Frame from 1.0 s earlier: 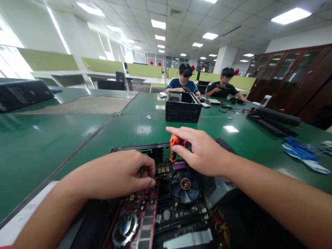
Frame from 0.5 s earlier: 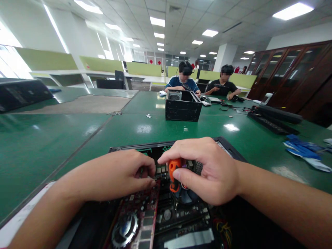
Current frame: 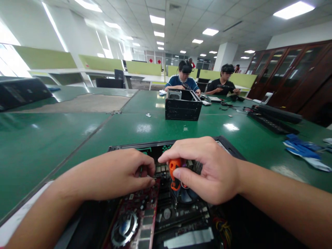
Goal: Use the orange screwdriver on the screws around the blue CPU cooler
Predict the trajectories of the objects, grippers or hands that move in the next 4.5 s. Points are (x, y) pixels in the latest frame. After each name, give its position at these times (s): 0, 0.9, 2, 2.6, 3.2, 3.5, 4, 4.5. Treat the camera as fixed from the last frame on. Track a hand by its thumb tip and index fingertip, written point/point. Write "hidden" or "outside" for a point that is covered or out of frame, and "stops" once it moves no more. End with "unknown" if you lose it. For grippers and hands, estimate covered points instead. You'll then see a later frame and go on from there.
orange screwdriver: (175, 174) (195, 160) (201, 160) (207, 173) (216, 161) (214, 161) (214, 160) (206, 160)
right hand: (176, 171)/(157, 172) (191, 173)/(190, 169) (197, 172)/(200, 177) (199, 177)/(197, 180) (211, 165)/(213, 167) (210, 167)/(213, 169) (209, 165)/(213, 169) (209, 164)/(199, 158)

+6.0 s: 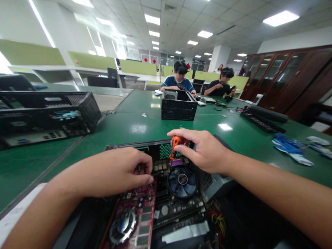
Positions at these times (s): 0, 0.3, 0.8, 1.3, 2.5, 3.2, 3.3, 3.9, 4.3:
orange screwdriver: (176, 145) (177, 145) (177, 163) (176, 167) (207, 158) (206, 159) (205, 159) (203, 161) (182, 159)
right hand: (173, 148)/(164, 141) (174, 148)/(164, 140) (178, 165)/(163, 158) (175, 168)/(160, 165) (201, 161)/(206, 166) (199, 163)/(203, 167) (199, 163)/(203, 166) (195, 166)/(200, 169) (185, 163)/(173, 155)

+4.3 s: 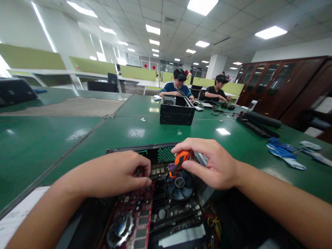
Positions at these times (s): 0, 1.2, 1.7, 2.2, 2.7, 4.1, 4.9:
orange screwdriver: (179, 163) (177, 172) (175, 149) (175, 149) (175, 151) (176, 167) (178, 170)
right hand: (181, 166)/(170, 158) (170, 181)/(165, 172) (177, 150)/(163, 143) (176, 150)/(165, 143) (176, 153)/(163, 147) (174, 169)/(163, 164) (183, 174)/(170, 169)

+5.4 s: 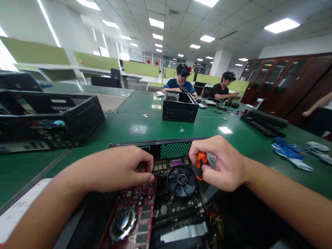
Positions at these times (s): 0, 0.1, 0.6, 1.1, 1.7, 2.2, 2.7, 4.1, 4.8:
orange screwdriver: (201, 164) (201, 163) (203, 163) (193, 159) (180, 170) (181, 169) (181, 169) (181, 144) (178, 146)
right hand: (204, 170)/(200, 171) (204, 170)/(200, 170) (198, 171)/(199, 171) (185, 167)/(184, 156) (170, 180)/(165, 171) (170, 180)/(167, 169) (170, 178)/(168, 168) (182, 146)/(169, 135) (177, 149)/(166, 141)

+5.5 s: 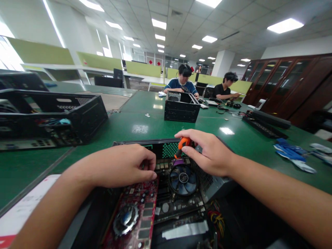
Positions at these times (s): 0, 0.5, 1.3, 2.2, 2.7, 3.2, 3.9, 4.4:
orange screwdriver: (183, 145) (203, 156) (202, 161) (182, 166) (182, 165) (180, 166) (181, 145) (181, 146)
right hand: (183, 148)/(172, 141) (198, 159)/(200, 163) (196, 162)/(197, 169) (176, 169)/(171, 162) (177, 170)/(172, 163) (173, 173)/(173, 163) (183, 147)/(173, 138) (181, 148)/(172, 141)

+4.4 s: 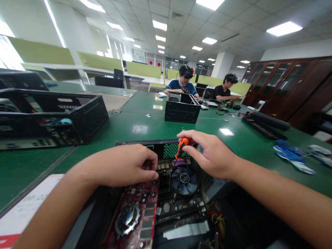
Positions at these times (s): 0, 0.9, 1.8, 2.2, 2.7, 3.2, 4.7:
orange screwdriver: (183, 146) (205, 154) (203, 158) (203, 161) (187, 163) (186, 165) (186, 146)
right hand: (183, 148)/(174, 141) (205, 158)/(196, 159) (204, 162)/(194, 160) (191, 167)/(189, 161) (184, 167)/(175, 160) (183, 169)/(174, 162) (182, 149)/(179, 145)

